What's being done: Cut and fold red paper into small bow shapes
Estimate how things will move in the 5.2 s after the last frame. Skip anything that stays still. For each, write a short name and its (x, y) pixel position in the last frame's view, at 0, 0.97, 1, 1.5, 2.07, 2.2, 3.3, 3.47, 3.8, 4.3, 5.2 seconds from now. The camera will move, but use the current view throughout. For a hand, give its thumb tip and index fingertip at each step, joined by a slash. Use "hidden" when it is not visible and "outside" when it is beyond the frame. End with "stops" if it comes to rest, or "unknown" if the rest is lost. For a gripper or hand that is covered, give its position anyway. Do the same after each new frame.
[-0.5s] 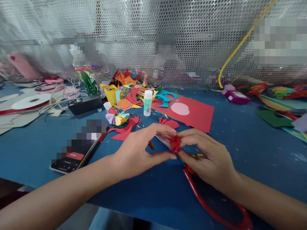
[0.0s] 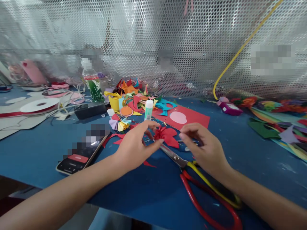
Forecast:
small pleated red paper piece: (158, 134) (148, 127) stops
red paper circle: (171, 141) (175, 136) (175, 136) (183, 158) (175, 147) (175, 150) (168, 154) (170, 154) (171, 148) (164, 144) (157, 171)
left hand: (162, 141)/(161, 127) (170, 145)/(170, 141) (169, 144)/(170, 142) (167, 150)/(172, 147) (170, 149)/(175, 149) (170, 149)/(174, 152) (176, 164)/(177, 152) (177, 168)/(179, 153) (168, 147)/(177, 144) (163, 147)/(167, 141) (155, 163)/(158, 167)
right hand: (180, 137)/(181, 136) (174, 142)/(176, 138) (174, 143)/(176, 137) (173, 155)/(179, 153) (176, 150)/(173, 150) (175, 150)/(171, 149) (174, 145)/(167, 143) (173, 145)/(168, 141) (172, 146)/(167, 143) (169, 150)/(166, 143) (166, 165)/(162, 165)

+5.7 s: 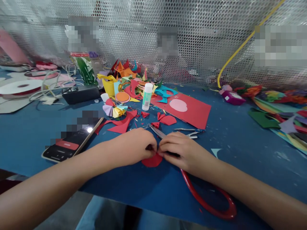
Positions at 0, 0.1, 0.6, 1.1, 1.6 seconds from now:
left hand: (150, 151)/(153, 155) (150, 151)/(153, 156) (150, 152)/(152, 160) (147, 154)/(149, 157) (156, 148)/(156, 149)
right hand: (161, 154)/(158, 155) (162, 154)/(158, 155) (163, 155)/(161, 157) (166, 150)/(162, 150) (165, 145)/(162, 148)

